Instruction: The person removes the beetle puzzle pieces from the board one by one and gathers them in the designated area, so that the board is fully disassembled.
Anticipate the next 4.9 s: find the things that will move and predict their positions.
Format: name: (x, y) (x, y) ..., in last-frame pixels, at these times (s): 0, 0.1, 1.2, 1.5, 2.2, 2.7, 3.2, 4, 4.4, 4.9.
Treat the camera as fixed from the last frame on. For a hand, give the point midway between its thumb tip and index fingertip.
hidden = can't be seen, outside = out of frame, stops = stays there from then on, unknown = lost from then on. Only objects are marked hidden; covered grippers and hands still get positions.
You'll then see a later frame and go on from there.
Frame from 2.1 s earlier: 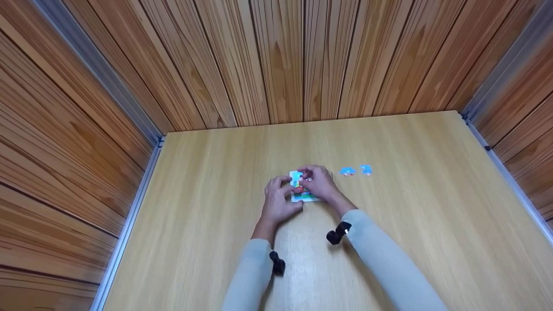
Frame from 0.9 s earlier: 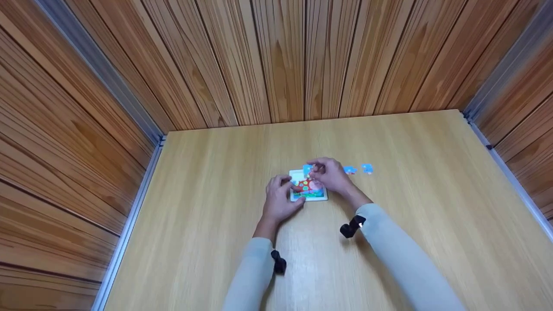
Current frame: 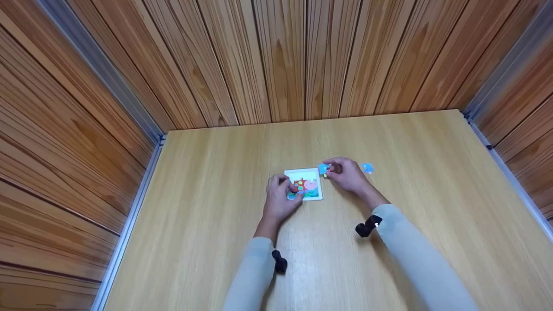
right hand: (329, 169) (330, 170) (335, 172) (336, 171) (339, 163) (330, 169) (316, 179) (310, 184) stops

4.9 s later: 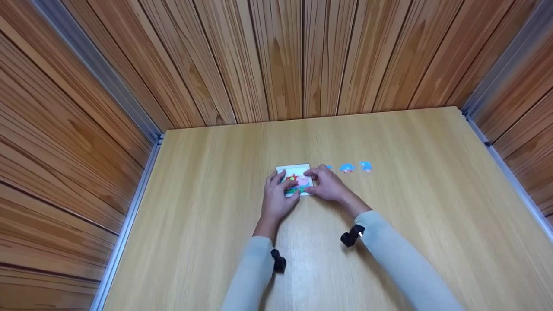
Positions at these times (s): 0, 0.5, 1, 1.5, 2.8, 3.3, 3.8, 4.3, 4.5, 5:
pink puzzle piece: (303, 181) (304, 180) (303, 180) (302, 180) (312, 174) (323, 168) (339, 166) (355, 165) (360, 164) (369, 172)
right hand: (309, 183) (309, 183) (310, 182) (310, 180) (318, 174) (332, 168) (347, 167) (363, 166) (368, 165) (377, 172)

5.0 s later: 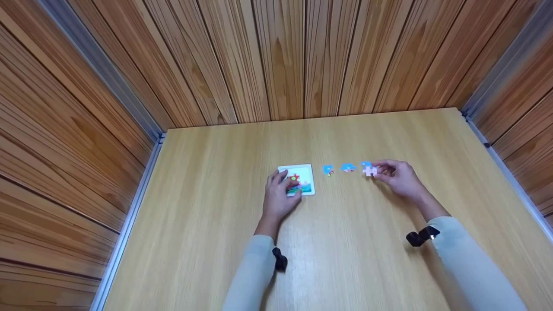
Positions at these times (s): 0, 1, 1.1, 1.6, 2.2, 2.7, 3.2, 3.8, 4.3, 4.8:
right hand: (377, 172) (378, 181) (378, 180) (379, 180) (371, 174) (351, 174) (330, 173) (315, 173) (307, 175) (302, 179)

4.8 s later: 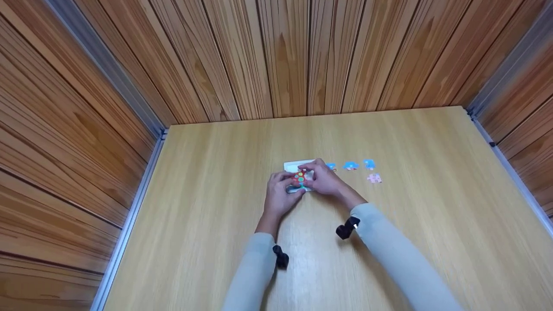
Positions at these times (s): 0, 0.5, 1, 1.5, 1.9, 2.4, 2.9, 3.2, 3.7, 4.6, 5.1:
red spotted puzzle piece: (301, 177) (301, 178) (302, 177) (302, 177) (302, 176) (302, 176) (303, 176) (304, 176) (306, 175) (307, 173) (310, 170)

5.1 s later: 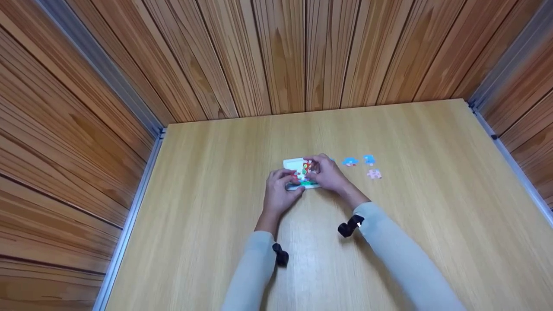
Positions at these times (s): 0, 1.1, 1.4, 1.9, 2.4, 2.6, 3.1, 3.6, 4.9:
red spotted puzzle piece: (308, 167) (315, 168) (316, 168) (323, 167) (337, 162) (341, 161) (352, 159) (354, 166) (356, 175)
right hand: (309, 168) (317, 167) (318, 168) (326, 168) (338, 164) (344, 162) (355, 159) (358, 166) (359, 175)

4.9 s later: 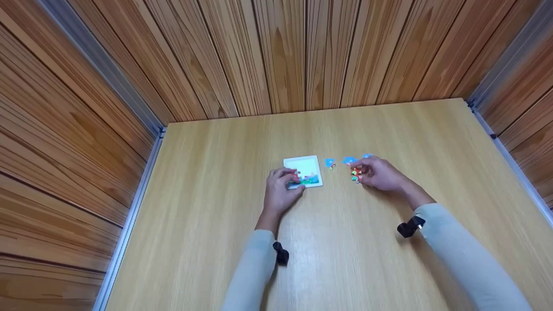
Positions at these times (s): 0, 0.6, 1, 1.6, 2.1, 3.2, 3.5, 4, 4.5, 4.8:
right hand: (359, 174) (360, 175) (360, 173) (349, 173) (333, 172) (309, 167) (306, 170) (304, 173) stops

